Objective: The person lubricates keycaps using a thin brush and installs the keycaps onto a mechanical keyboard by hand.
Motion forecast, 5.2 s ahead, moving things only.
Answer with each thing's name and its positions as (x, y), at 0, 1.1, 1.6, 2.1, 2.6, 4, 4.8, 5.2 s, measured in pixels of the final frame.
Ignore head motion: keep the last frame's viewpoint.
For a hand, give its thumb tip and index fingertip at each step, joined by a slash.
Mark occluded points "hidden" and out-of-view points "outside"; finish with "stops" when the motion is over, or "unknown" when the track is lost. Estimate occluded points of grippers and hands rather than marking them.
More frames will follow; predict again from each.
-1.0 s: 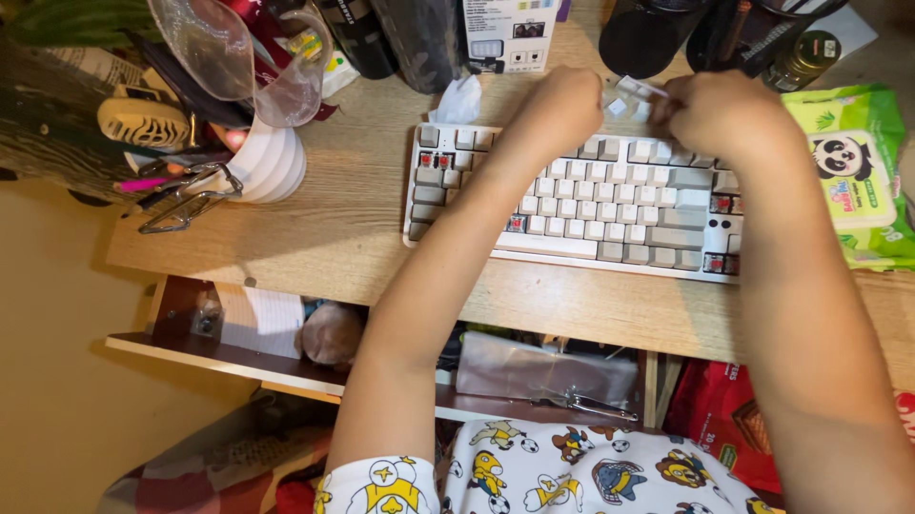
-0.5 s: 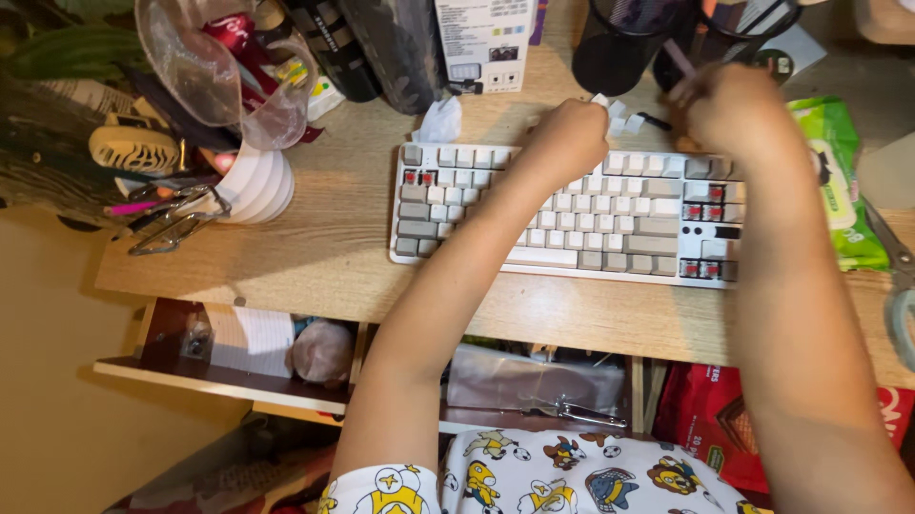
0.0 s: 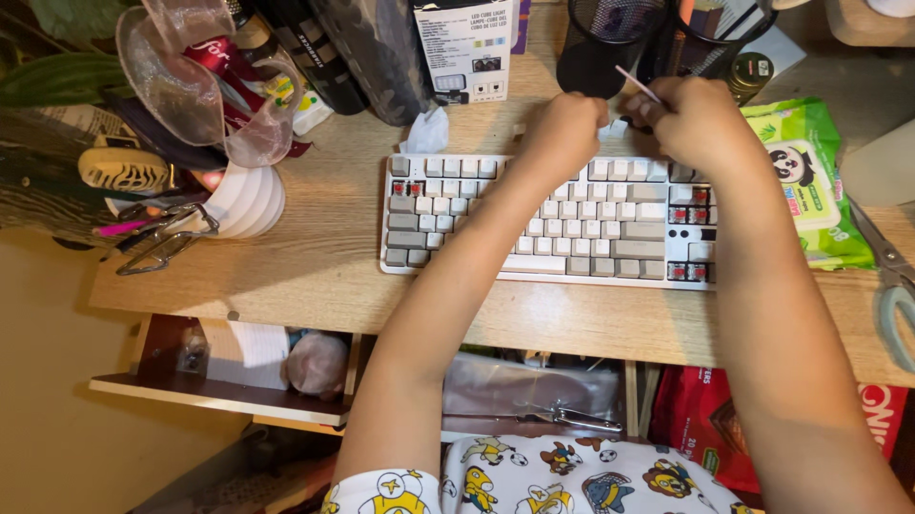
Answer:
thin pink brush: (642, 87) (759, 42) (717, 51) (677, 70) (600, 110) (518, 203) (537, 214) (531, 217)
white keycap: hidden (635, 93) (603, 111) (583, 134) (520, 180) hidden hidden hidden
left hand: (586, 130)/(604, 119) (637, 94)/(647, 81) (585, 102)/(610, 93) (585, 148)/(582, 104) (517, 190)/(519, 141) (516, 258)/(496, 253) (540, 262)/(540, 236) (534, 253)/(534, 235)
right hand: (640, 108)/(632, 106) (726, 42)/(718, 54) (657, 73)/(665, 67) (638, 85)/(639, 77) (577, 135)/(567, 132) (513, 227)/(499, 202) (545, 231)/(546, 227) (547, 242)/(546, 227)

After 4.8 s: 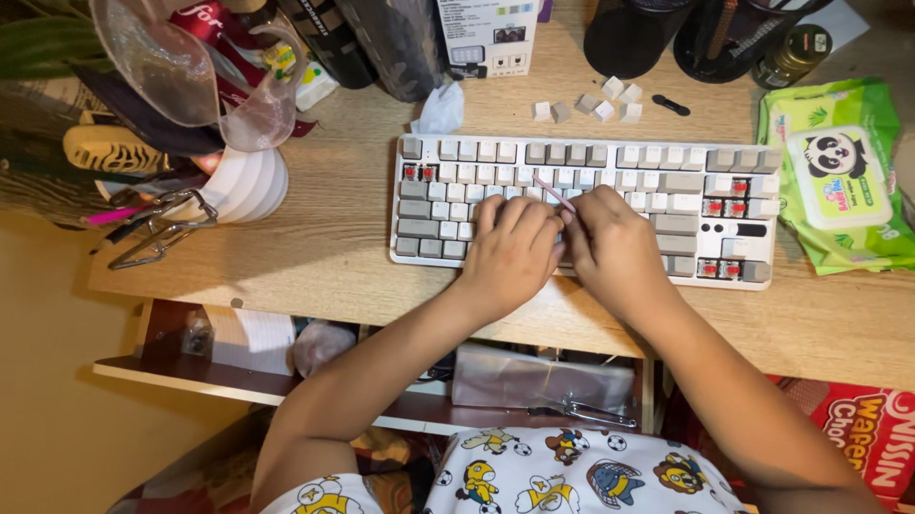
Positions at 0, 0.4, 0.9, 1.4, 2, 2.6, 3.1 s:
thin pink brush: (559, 197) (552, 200) (550, 198) (549, 198) (545, 196) (542, 198) (542, 207)

